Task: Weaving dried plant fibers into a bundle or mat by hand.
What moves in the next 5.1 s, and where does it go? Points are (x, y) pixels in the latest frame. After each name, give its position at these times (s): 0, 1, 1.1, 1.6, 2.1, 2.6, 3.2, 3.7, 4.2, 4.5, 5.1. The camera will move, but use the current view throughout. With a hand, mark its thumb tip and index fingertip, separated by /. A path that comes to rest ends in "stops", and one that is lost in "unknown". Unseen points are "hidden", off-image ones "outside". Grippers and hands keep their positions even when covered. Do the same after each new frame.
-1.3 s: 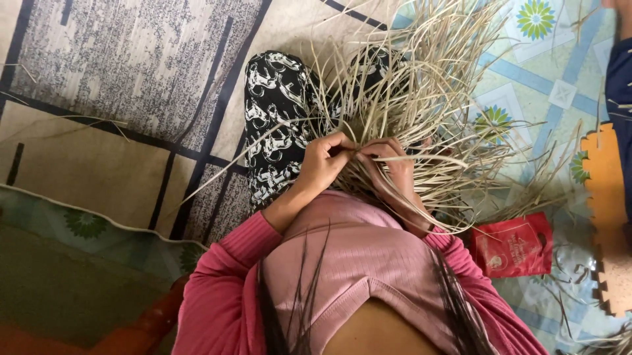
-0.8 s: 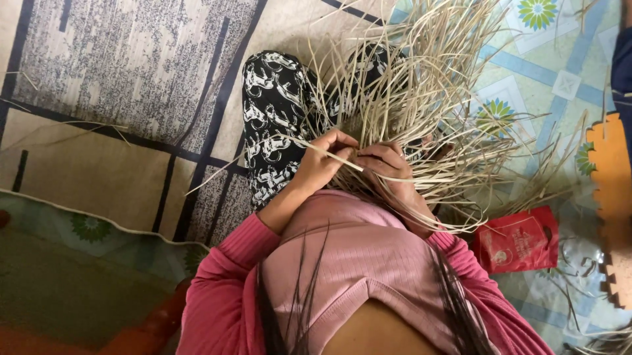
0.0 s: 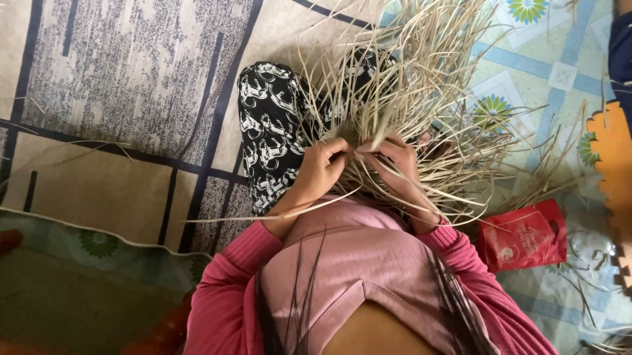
bundle of partly woven dried plant fibers: (390, 133) (394, 132) (394, 132) (394, 135) (396, 134) (394, 135) (393, 134) (398, 116) (396, 112) (409, 114) (409, 114)
left hand: (350, 156)/(356, 156) (356, 152)/(361, 156) (354, 150)/(360, 153) (356, 163)/(359, 157) (357, 147)/(361, 150) (360, 159)/(367, 155) (355, 147)/(362, 147) (369, 119)/(364, 128) (362, 123)/(359, 129) (385, 122)/(383, 123) (378, 118)/(373, 118)
right hand: (361, 152)/(362, 146) (366, 151)/(366, 147) (359, 161)/(362, 157) (364, 147)/(364, 141) (371, 163)/(369, 157) (366, 146)/(372, 139) (366, 162)/(371, 142) (448, 107)/(452, 108) (458, 220)/(457, 216) (427, 206)/(423, 208) (403, 223)/(405, 225)

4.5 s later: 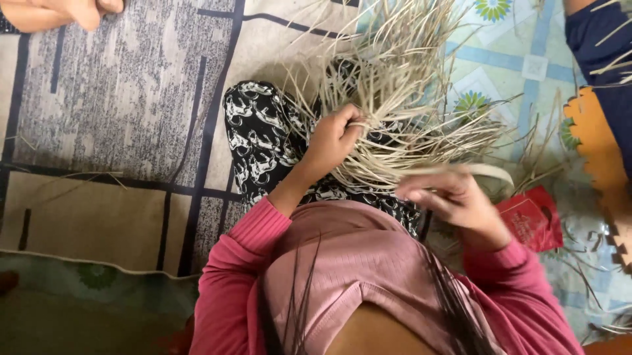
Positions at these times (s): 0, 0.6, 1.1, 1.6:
bundle of partly woven dried plant fibers: (385, 116) (387, 116) (375, 123) (369, 125)
left hand: (364, 126)/(362, 127) (358, 123)/(353, 124) (351, 94)/(349, 100) (326, 116)/(324, 120)
right hand: (410, 201)/(406, 203) (387, 219)/(391, 221) (345, 178)/(352, 158) (343, 173)/(361, 143)

